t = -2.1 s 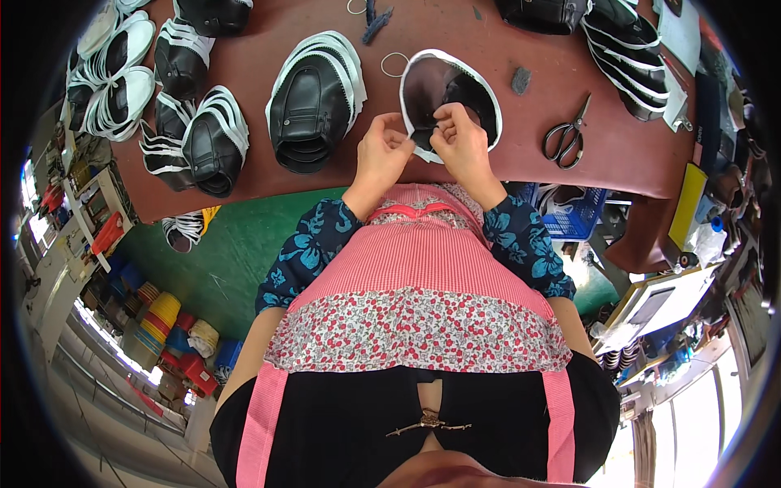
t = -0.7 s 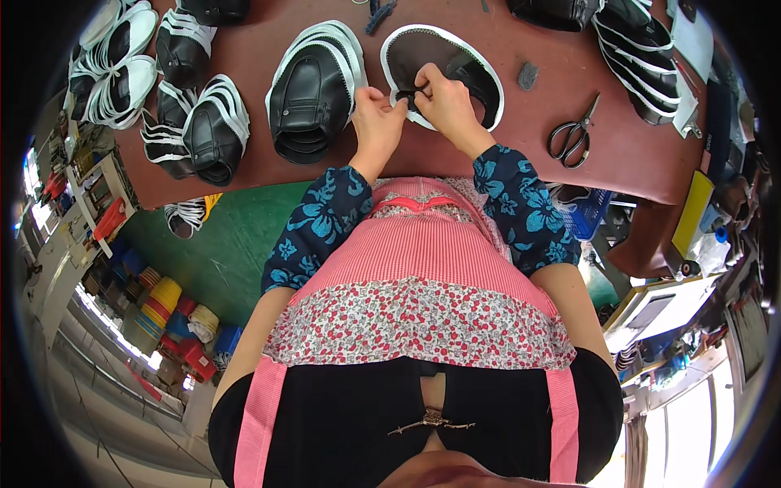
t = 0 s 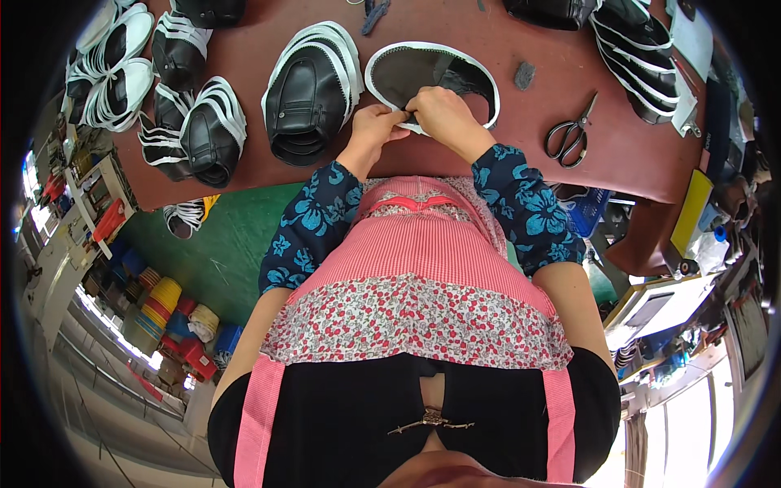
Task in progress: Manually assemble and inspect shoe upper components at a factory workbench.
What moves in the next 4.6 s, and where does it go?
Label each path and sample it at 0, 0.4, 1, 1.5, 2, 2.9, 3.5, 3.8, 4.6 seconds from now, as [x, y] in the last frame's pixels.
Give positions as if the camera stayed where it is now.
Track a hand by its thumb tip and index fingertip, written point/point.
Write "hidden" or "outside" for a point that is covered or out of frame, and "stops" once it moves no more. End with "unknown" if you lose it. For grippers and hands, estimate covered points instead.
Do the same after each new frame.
black shoe upper with white edging: [432, 85] [431, 87] [435, 88] [437, 85] [437, 84] [428, 90] [419, 93] stops
left hand: [403, 112]/[402, 111] [406, 117]/[411, 118] [407, 118]/[409, 121] [400, 112]/[408, 108] [402, 113]/[410, 109] [398, 110]/[402, 116] [404, 124]/[404, 132] [404, 127]/[394, 127] [389, 111]/[383, 114]
right hand: [417, 111]/[413, 111] [418, 115]/[415, 114] [415, 121]/[415, 117] [410, 147]/[413, 148] [411, 119]/[420, 106] [422, 107]/[423, 109] [413, 102]/[419, 99] [408, 114]/[418, 103] [408, 124]/[418, 112]

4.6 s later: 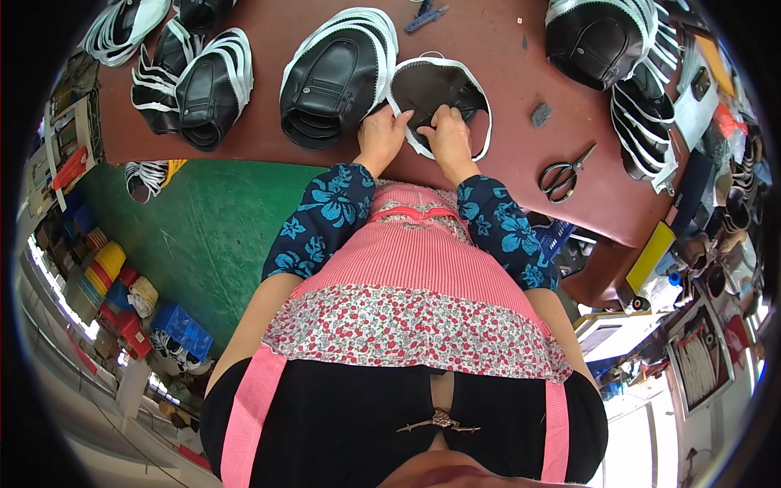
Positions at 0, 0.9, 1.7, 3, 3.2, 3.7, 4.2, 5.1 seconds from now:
black shoe upper with white edging: [439, 105] [440, 106] [464, 101] [483, 126] [478, 128] [450, 115] stops
left hand: [411, 113]/[401, 114] [411, 107]/[404, 115] [419, 110]/[420, 109] [454, 105]/[462, 86] [441, 101]/[441, 87] [419, 102]/[416, 107] [412, 99]/[403, 105] [410, 96]/[407, 103]
right hand: [424, 130]/[437, 121] [415, 155]/[432, 142] [427, 121]/[437, 116] [454, 128]/[459, 136] [449, 123]/[451, 134] [464, 95]/[461, 87] [440, 100]/[443, 68] [423, 117]/[425, 107]

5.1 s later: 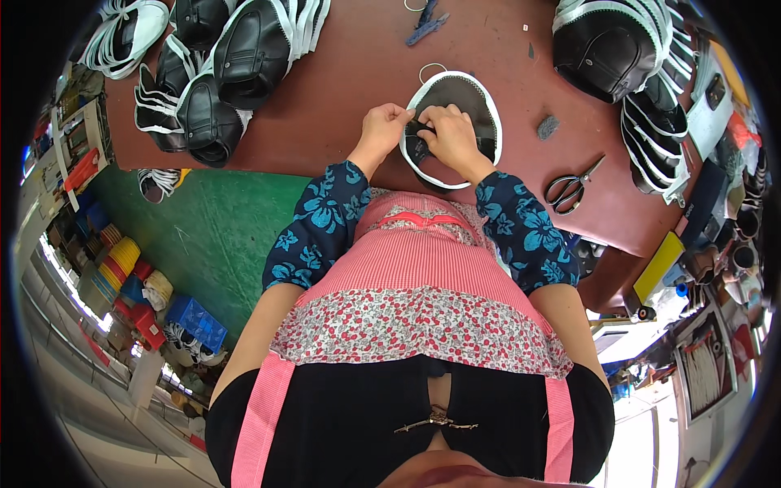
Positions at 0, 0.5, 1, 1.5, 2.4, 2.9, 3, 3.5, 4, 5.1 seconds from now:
black shoe upper with white edging: [451, 129] [452, 130] [452, 129] [451, 128] [446, 130] [442, 128] [442, 128] [439, 132] [431, 135] [426, 139]
left hand: [410, 111]/[408, 117] [417, 125]/[405, 123] [412, 131]/[402, 130] [395, 132]/[388, 133] [398, 132]/[390, 122] [397, 134]/[386, 126] [398, 136]/[387, 127] [416, 143]/[406, 144] [410, 154]/[400, 155] [404, 139]/[387, 150]
right hand: [423, 134]/[425, 124] [429, 150]/[429, 144] [429, 150]/[428, 143] [426, 149]/[425, 144] [424, 106]/[432, 99] [428, 118]/[434, 99] [428, 116]/[435, 98] [415, 81]/[418, 68] [412, 77]/[421, 46] [406, 128]/[421, 71]

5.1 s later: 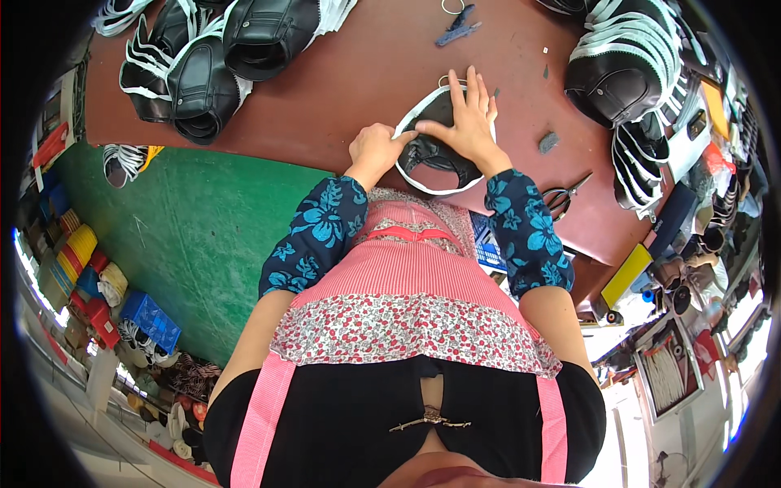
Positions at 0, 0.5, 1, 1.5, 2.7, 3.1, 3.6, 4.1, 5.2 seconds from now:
black shoe upper with white edging: [444, 139] [444, 138] [476, 122] [472, 121] [354, 61] [290, 0] [264, 14] stops
dark fabric scrap strip: [458, 32] [458, 32] [458, 32] [458, 32] [458, 32] outside [315, 70] stops
white rubber band: [453, 5] [453, 5] [453, 5] [453, 5] [453, 5] [453, 5] [453, 5] outside hidden
left hand: [417, 136]/[395, 145] [416, 142]/[398, 139] [448, 151]/[449, 146] [485, 106]/[466, 83] [357, 140]/[355, 133] [293, 54]/[275, 40] [301, 59]/[274, 34] [339, 184]/[331, 157] [418, 104]/[408, 100]
right hand: [423, 126]/[451, 72] [427, 144]/[466, 92] [446, 140]/[448, 140] [539, 176]/[529, 155] [455, 66]/[437, 56] outside [479, 99]/[490, 72] outside [540, 142]/[547, 139]

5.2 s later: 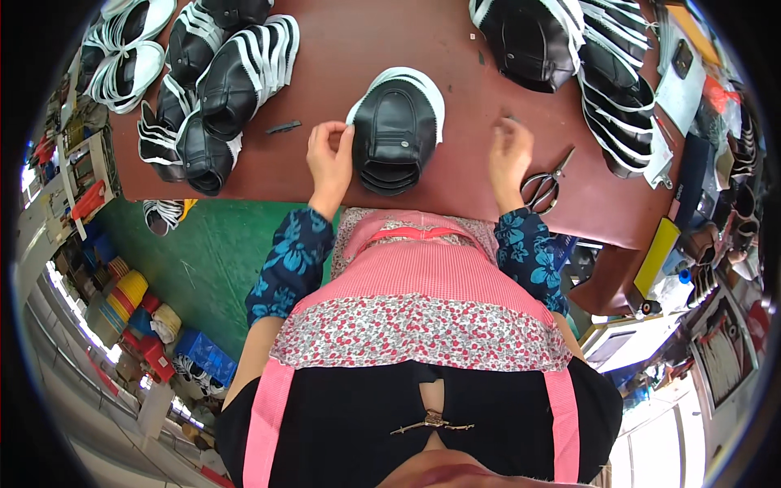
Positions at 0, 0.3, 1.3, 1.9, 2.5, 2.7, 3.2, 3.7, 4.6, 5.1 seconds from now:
small grey rubber block: [508, 121] [486, 120] [455, 130] [446, 130] [454, 140] [459, 118] [456, 118] [438, 115] [418, 134] hidden
black shoe upper with white edging: [393, 132] [389, 130] [294, 169] [297, 151] [309, 36] [309, 36] [309, 36] hidden hidden hidden
black shoe upper with white edging: hidden hidden [375, 126] [375, 126] [306, 161] [290, 155] [244, 132] [339, 20] stops
left hand: [353, 132]/[347, 131] [399, 156]/[407, 163] [275, 177]/[303, 163] [308, 178]/[317, 148] [313, 198]/[322, 185] [289, 185]/[297, 170] [277, 179]/[265, 177] [343, 140]/[336, 118] [394, 142]/[389, 99] [396, 151]/[388, 128]
right hand: [492, 129]/[500, 123] [482, 126]/[494, 123] [455, 133]/[450, 138] [448, 130]/[436, 132] [451, 142]/[442, 138] [460, 117]/[448, 116] [455, 120]/[449, 120] [431, 110]/[435, 114] [410, 130]/[421, 145] [456, 133]/[461, 142]

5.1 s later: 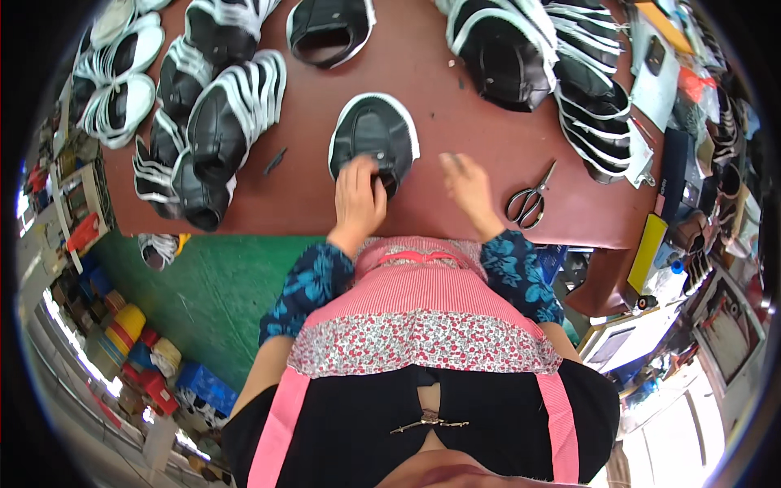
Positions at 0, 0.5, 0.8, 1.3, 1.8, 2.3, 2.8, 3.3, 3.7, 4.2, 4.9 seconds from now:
small grey rubber block: hidden hidden hidden hidden hidden hidden [467, 164] [456, 127] hidden hidden [472, 181]
black shoe upper with white edging: [372, 142] [316, 30] stops
tall stack of black shoe uppers: [503, 46] [503, 46] [497, 21] [468, 23] [424, 70] [389, 102] [391, 161] [413, 135] [412, 132] [414, 138] [415, 148]
black shoe upper with white edging: [505, 65] [505, 65] [505, 65] [464, 54] [413, 127] [366, 145] [384, 180] [408, 147] [405, 146] [402, 153] [346, 175]
left hand: [388, 182]/[379, 160] [338, 73]/[340, 60] [492, 123]/[490, 105] [528, 90]/[499, 79] [438, 138]/[447, 131] [433, 187]/[413, 158] [400, 233]/[401, 204] [449, 197]/[440, 182] [447, 192]/[432, 176] [432, 193]/[412, 205] [341, 200]/[362, 194]
right hand: [444, 160]/[448, 169] [567, 29]/[564, 14] outside outside [447, 36]/[464, 42] [467, 61]/[444, 64] [475, 159]/[470, 162] [447, 125]/[459, 132] [450, 115]/[460, 118] [439, 135]/[449, 144] [456, 177]/[460, 174]

